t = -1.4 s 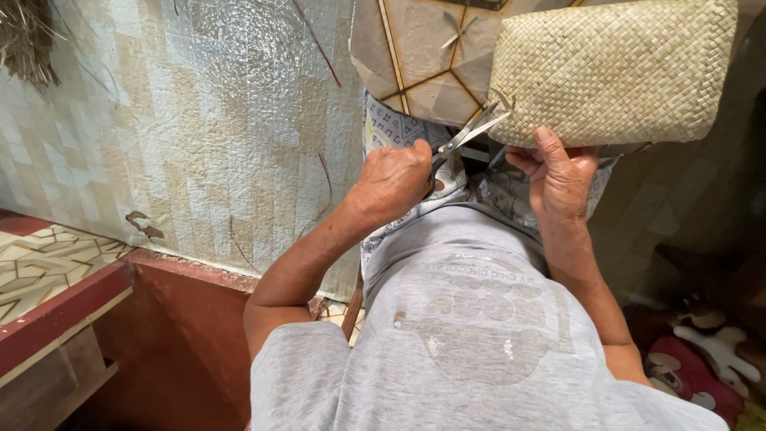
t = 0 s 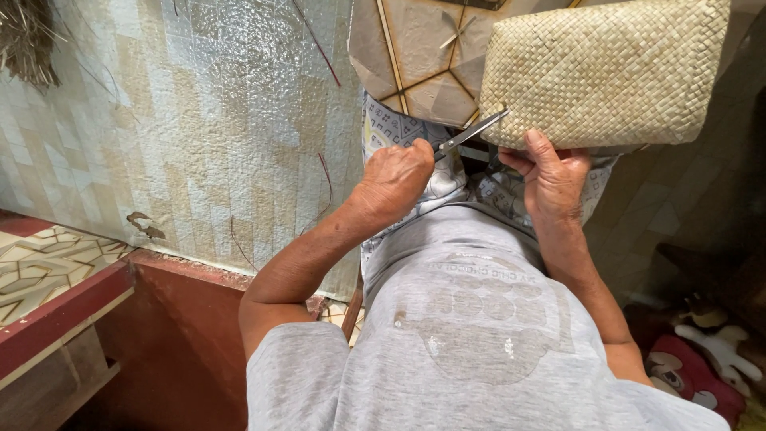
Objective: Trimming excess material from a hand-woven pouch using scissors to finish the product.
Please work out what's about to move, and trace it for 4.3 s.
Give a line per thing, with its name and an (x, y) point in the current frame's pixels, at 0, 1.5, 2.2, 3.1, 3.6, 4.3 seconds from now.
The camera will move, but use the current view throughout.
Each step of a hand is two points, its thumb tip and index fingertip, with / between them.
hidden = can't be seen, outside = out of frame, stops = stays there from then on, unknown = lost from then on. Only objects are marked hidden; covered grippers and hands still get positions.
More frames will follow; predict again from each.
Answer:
woven straw pouch: (604, 75) (601, 74) (605, 73) (585, 75) (586, 74) (604, 76)
black-handled scissors: (457, 140) (458, 139) (459, 143) (467, 122) (454, 67) (449, 149)
left hand: (411, 164)/(416, 166) (415, 167)/(417, 169) (419, 172)/(421, 173) (497, 126)/(465, 80) (487, 100)/(463, 55) (448, 177)/(425, 141)
right hand: (533, 130)/(552, 120) (528, 135)/(552, 118) (531, 132)/(552, 118) (527, 137)/(545, 117) (528, 139)/(538, 120) (533, 149)/(541, 130)

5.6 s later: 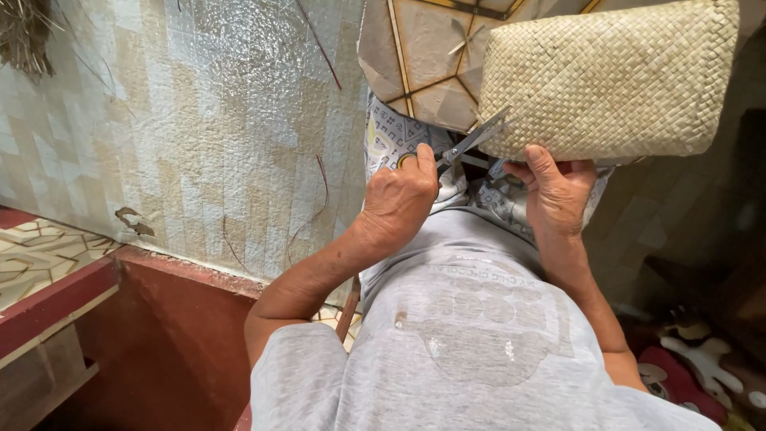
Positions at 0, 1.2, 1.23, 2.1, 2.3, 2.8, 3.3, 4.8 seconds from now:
black-handled scissors: (452, 154) (454, 148) (454, 148) (462, 116) (477, 77) (435, 143) (455, 151) (460, 148)
left hand: (434, 181)/(419, 142) (418, 175)/(419, 171) (420, 175)/(419, 171) (502, 140)/(451, 71) (501, 123)/(467, 65) (453, 177)/(439, 146) (445, 186)/(433, 138) (440, 180)/(431, 154)
right hand: (533, 147)/(556, 130) (529, 149)/(554, 131) (530, 149)/(555, 131) (532, 156)/(551, 128) (533, 155)/(554, 126) (552, 147)/(565, 136) (554, 148)/(562, 135) (548, 146)/(555, 135)

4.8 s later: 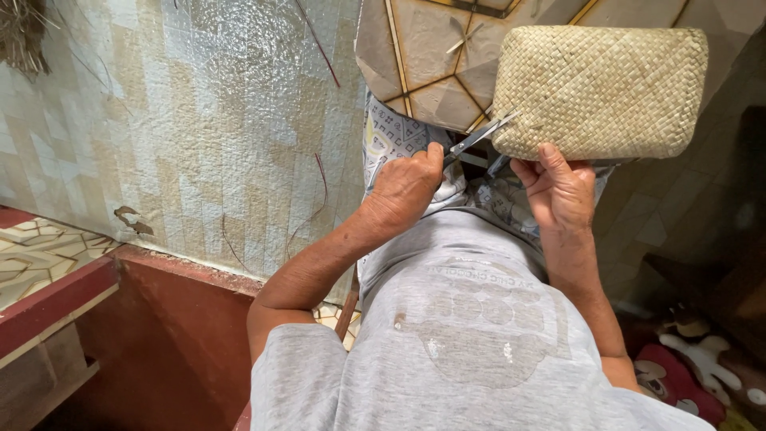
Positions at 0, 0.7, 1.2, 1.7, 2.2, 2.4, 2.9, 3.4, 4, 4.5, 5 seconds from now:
woven straw pouch: (597, 93) (601, 93) (600, 94) (563, 75) (558, 73) (553, 73) (567, 78) (547, 79) (545, 70) (564, 84) (554, 96)
black-handled scissors: (458, 148) (465, 145) (451, 144) (440, 79) (443, 88) (438, 88) (447, 104) (432, 99) (429, 94) (440, 101) (433, 95)
left hand: (438, 180)/(430, 154) (438, 158)/(436, 140) (450, 164)/(443, 150) (474, 103)/(458, 75) (485, 123)/(465, 89) (479, 124)/(462, 90) (483, 143)/(465, 102) (470, 134)/(454, 101) (470, 120)/(449, 92) (478, 138)/(454, 98) (471, 132)/(457, 99)
right hand: (546, 147)/(553, 136) (542, 145)/(551, 145) (549, 148)/(556, 141) (560, 143)/(560, 114) (547, 142)/(604, 88) (564, 143)/(606, 90) (529, 137)/(637, 85) (587, 128)/(621, 80) (547, 156)/(592, 101) (577, 132)/(586, 113) (572, 142)/(578, 120)

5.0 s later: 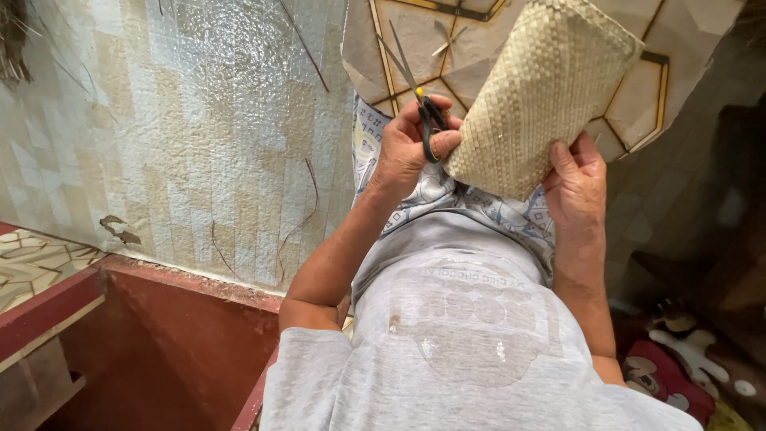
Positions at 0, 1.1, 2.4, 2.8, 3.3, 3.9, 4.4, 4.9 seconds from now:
woven straw pouch: (541, 98) (527, 130) (495, 23) (360, 2) (353, 7) (352, 9) (559, 49) (583, 102)
black-handled scissors: (421, 98) (430, 99) (399, 12) (246, 33) (235, 36) (236, 47) (435, 103) (494, 177)
left hand: (460, 135)/(446, 102) (469, 136)/(450, 88) (441, 36)/outside (349, 77)/(306, 54) (340, 81)/(295, 54) (344, 86)/(300, 63) (447, 91)/(421, 68) (481, 172)/(492, 136)
right hand: (559, 143)/(565, 122) (538, 173)/(563, 130) (668, 87)/(727, 23) (409, 89)/(404, 64) (547, 9)/(546, 2) outside (614, 77)/(563, 48) (656, 113)/(606, 60)

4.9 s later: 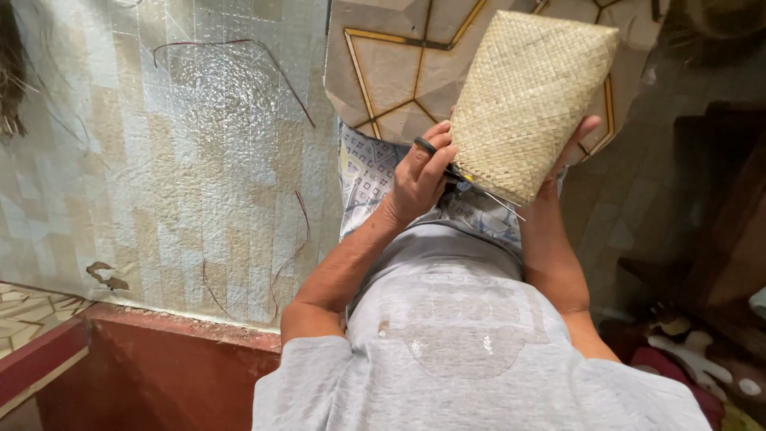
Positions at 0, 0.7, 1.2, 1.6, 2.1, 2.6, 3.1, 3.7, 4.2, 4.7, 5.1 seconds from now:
woven straw pouch: (530, 105) (526, 106) (541, 90) (555, 84) (557, 95) (554, 100) (578, 99) (539, 89) (558, 65) (545, 78) (556, 75)
black-handled scissors: (462, 175) (410, 149) (429, 153) (427, 139) (414, 136) (413, 132) (413, 131) (427, 101) (475, 96) (480, 113) (416, 95)
left hand: (450, 172)/(456, 140) (437, 161)/(412, 127) (467, 174)/(437, 140) (471, 170)/(435, 132) (463, 164)/(429, 127) (458, 158)/(430, 120) (453, 156)/(428, 124) (463, 128)/(430, 84) (490, 115)/(470, 74) (469, 117)/(463, 85) (452, 117)/(423, 79)
right hand: (595, 110)/(548, 71) (580, 103)/(547, 73) (586, 105)/(560, 72) (577, 126)/(562, 90) (586, 137)/(571, 101) (572, 142)/(561, 106) (606, 132)/(595, 98) (602, 96)/(575, 72) (587, 78)/(549, 57) (603, 85)/(551, 60) (580, 82)/(564, 66)

